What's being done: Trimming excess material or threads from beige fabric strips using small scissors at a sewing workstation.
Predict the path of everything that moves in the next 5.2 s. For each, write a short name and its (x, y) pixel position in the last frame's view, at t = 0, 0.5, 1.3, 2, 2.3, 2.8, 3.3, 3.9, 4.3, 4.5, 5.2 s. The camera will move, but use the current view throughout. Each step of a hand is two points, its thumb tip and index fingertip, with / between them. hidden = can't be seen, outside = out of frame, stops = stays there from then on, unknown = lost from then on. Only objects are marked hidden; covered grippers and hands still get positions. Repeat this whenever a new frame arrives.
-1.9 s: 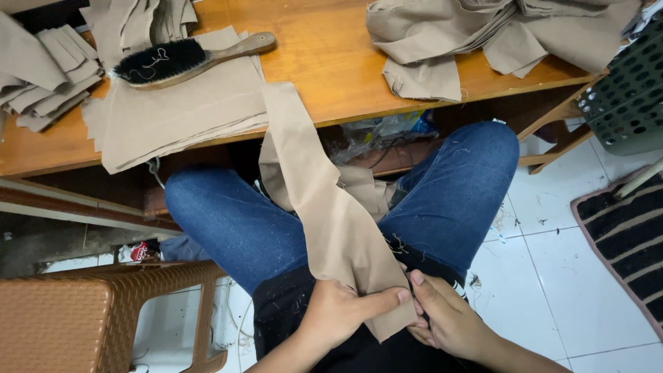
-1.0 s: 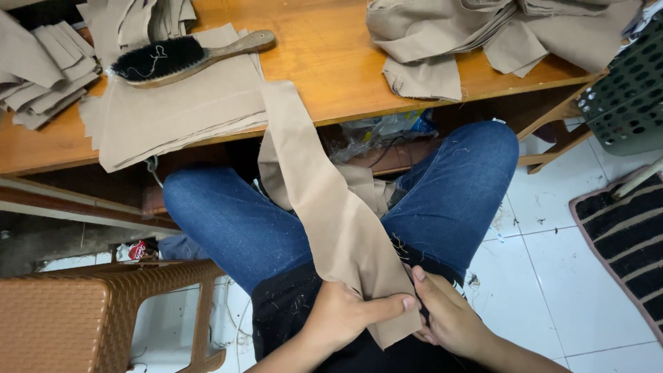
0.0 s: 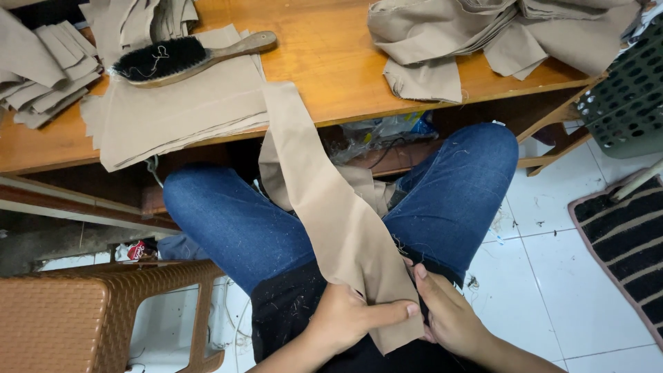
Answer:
long beige fabric strip: (338, 222) (338, 222) (358, 237) stops
left hand: (415, 305)/(412, 266) (414, 306)/(411, 263) (416, 307)/(411, 260) (418, 310)/(415, 264) (417, 309)/(415, 269) (417, 309)/(412, 259) (418, 310)/(415, 260) (417, 313)/(416, 261) (417, 314)/(416, 263) stops
right hand: (416, 266)/(394, 306) (415, 265)/(377, 286) (417, 264)/(389, 298) (417, 261)/(372, 266) (419, 260)/(381, 282) (418, 261)/(401, 303) (417, 260)/(373, 266) (418, 259)/(371, 264) (418, 259)/(388, 290) (417, 258)/(382, 284) (419, 257)/(377, 275)

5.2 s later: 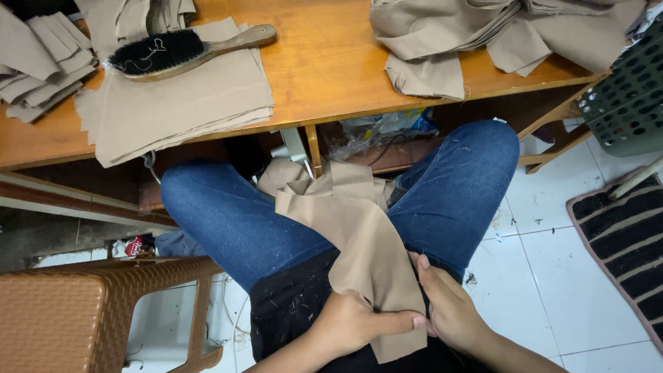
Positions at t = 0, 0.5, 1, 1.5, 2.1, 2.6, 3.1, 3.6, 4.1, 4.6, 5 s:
long beige fabric strip: (362, 238) (363, 238) (362, 238) (360, 251) (330, 238) (348, 248) (355, 252) (335, 245) (330, 246) (316, 242) (318, 246)
small black thread snips: (416, 271) (420, 277) (424, 283) (428, 290) (427, 301) (440, 267) (443, 241) (478, 248) (511, 236) (460, 278) (513, 238)
left hand: (421, 318)/(416, 255) (422, 318)/(417, 255) (421, 319)/(419, 256) (380, 284)/(386, 228) (364, 261)/(360, 238) (388, 282)/(367, 241) (395, 284)/(378, 251) (376, 262)/(366, 243) (372, 262)/(382, 252) (358, 251)/(366, 239) (363, 258)/(370, 244)
right hand: (420, 255)/(378, 273) (421, 254)/(376, 266) (422, 255)/(385, 261) (398, 289)/(404, 297) (393, 302)/(406, 310) (419, 272)/(402, 269) (410, 246)/(406, 247) (450, 250)/(442, 254) (474, 239)/(463, 226) (423, 284)/(425, 293) (473, 237)/(460, 216)

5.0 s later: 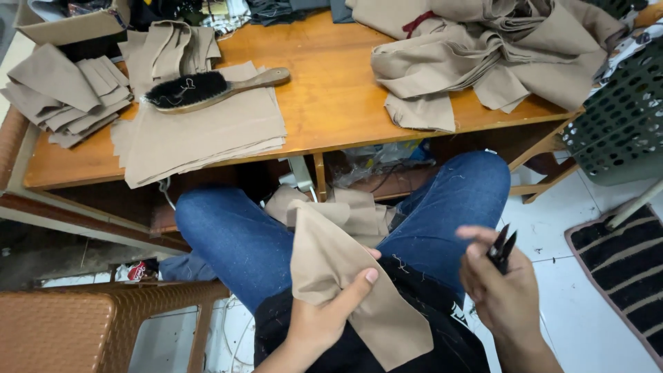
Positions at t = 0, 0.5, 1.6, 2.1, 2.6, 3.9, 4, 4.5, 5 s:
small black thread snips: (500, 252) (451, 298) (455, 276) (445, 282) (421, 299) (423, 300) (422, 300) (417, 303) (413, 308)
left hand: (367, 266)/(373, 254) (366, 263)/(371, 251) (391, 294)/(387, 283) (387, 297)/(382, 289) (382, 293)/(379, 278) (386, 287)/(351, 307) (385, 286)/(356, 307) (387, 290)/(346, 308) (386, 293)/(357, 304)
right hand: (465, 250)/(454, 232) (416, 302)/(417, 308) (429, 279)/(424, 288) (456, 276)/(420, 284) (424, 292)/(403, 325) (421, 288)/(399, 321) (420, 288)/(404, 324) (414, 293)/(395, 325) (410, 293)/(424, 330)

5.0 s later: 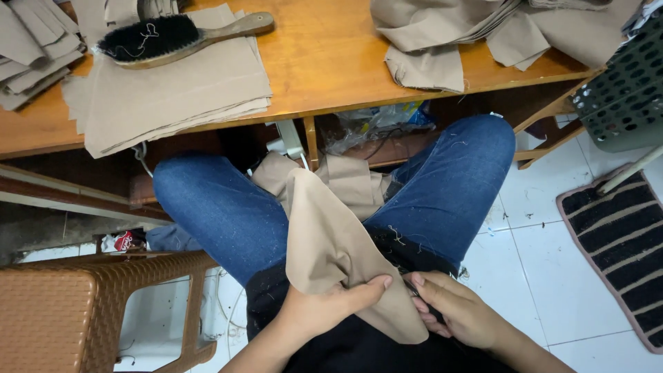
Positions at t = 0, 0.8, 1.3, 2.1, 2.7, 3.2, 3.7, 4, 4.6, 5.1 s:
long beige fabric strip: (327, 234) (325, 232) (330, 237) (333, 251) (331, 251) (329, 249) (327, 240) (330, 240) stops
small black thread snips: (414, 289) (409, 281) (408, 279) (405, 274) (403, 275) (403, 274) (408, 275) (408, 274) (404, 268) (408, 268)
left hand: (386, 276)/(354, 288) (385, 277)/(367, 276) (384, 276)/(357, 252) (384, 276)/(332, 190) (381, 277)/(353, 215) (382, 278)/(357, 216) (385, 281)/(389, 248) (389, 280)/(391, 251) stops
right hand: (411, 274)/(424, 312) (408, 270)/(424, 307) (408, 266)/(420, 305) (409, 261)/(423, 297) (408, 262)/(422, 304) (406, 263)/(420, 309) (409, 261)/(419, 301) (408, 260)/(414, 303) (407, 258)/(406, 304) (413, 257)/(402, 288)

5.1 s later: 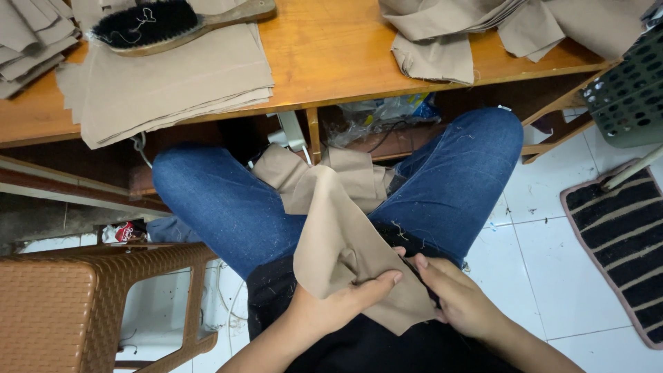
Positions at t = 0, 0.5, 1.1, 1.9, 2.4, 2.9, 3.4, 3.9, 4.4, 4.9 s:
long beige fabric strip: (334, 232) (340, 241) (324, 230) (313, 222) (346, 232) (367, 240) (288, 211) (151, 195) (244, 94) (305, 76)
small black thread snips: (413, 265) (445, 258) (439, 281) (435, 247) (430, 239) (459, 269) (476, 281) (412, 292) (396, 245) (408, 245)
left hand: (398, 274)/(400, 250) (400, 282)/(359, 285) (392, 275)/(395, 243) (287, 226)/(272, 163) (370, 269)/(371, 250) (335, 234)/(361, 226) (234, 224)/(211, 150) outside outside (304, 33)/(274, 103)
right hand: (419, 255)/(407, 286) (411, 262)/(409, 267) (405, 285)/(417, 294) (408, 237)/(409, 246) (416, 249)/(391, 240) (425, 269)/(425, 288) (427, 276)/(466, 296) (374, 306)/(406, 294) (367, 259)/(369, 236) (369, 262)/(345, 239)

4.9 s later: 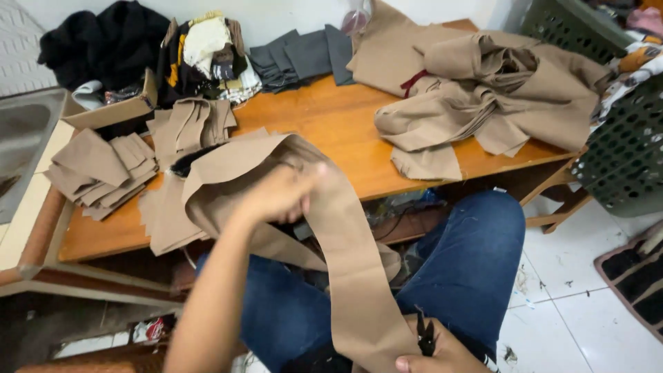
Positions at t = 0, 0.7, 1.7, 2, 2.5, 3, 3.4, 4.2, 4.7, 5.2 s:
long beige fabric strip: (326, 197) (327, 232) (298, 263) (311, 276) (327, 279) (332, 278) (329, 276) stops
small black thread snips: (426, 334) outside (413, 312) (423, 351) outside (432, 368) (414, 365) (410, 354) stops
left hand: (324, 171)/(304, 218) (336, 286)/(345, 254) (254, 283)/(289, 245) (239, 299)/(332, 270) outside/(366, 318) (395, 370)/(372, 326) (399, 366)/(372, 319) (402, 365)/(374, 315) (400, 365)/(380, 327) (401, 366)/(386, 340)
right hand: (392, 352)/(369, 330) outside (373, 337)/(376, 323) (384, 369)/(381, 362) outside outside/(401, 372) (418, 363)/outside (416, 354)/outside stops

